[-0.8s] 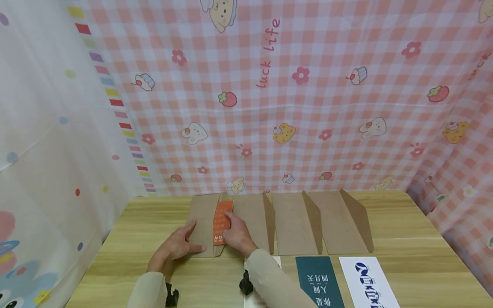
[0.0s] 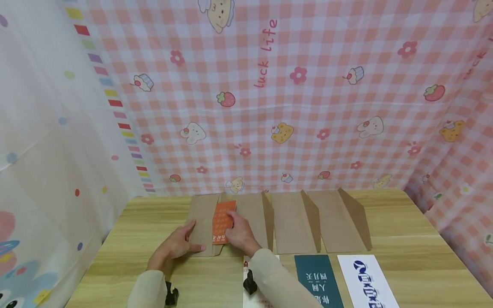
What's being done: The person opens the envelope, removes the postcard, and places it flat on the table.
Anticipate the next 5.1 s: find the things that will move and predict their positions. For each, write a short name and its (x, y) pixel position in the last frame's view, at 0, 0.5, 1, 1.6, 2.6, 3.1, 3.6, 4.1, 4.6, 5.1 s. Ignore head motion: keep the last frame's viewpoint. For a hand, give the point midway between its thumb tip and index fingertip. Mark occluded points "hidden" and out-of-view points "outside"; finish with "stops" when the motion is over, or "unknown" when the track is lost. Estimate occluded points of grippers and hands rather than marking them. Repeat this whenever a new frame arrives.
orange postcard: (220, 222) (221, 223) (223, 224) (227, 224) (233, 223) (235, 224) (233, 230) (228, 240) (226, 253) (224, 266)
right hand: (227, 217) (229, 217) (231, 218) (233, 219) (237, 218) (239, 219) (238, 224) (232, 232) (230, 245) (227, 258)

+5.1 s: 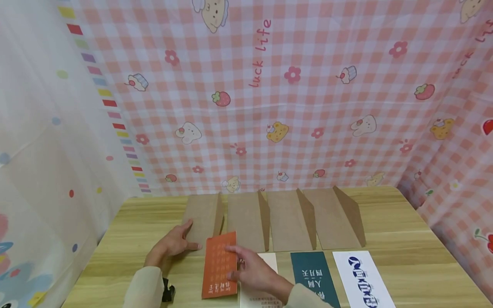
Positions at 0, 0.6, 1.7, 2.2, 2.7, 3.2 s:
orange postcard: (220, 265) (219, 277) (217, 283) (216, 284) (217, 284) hidden
right hand: (224, 257) (223, 270) (221, 278) stops

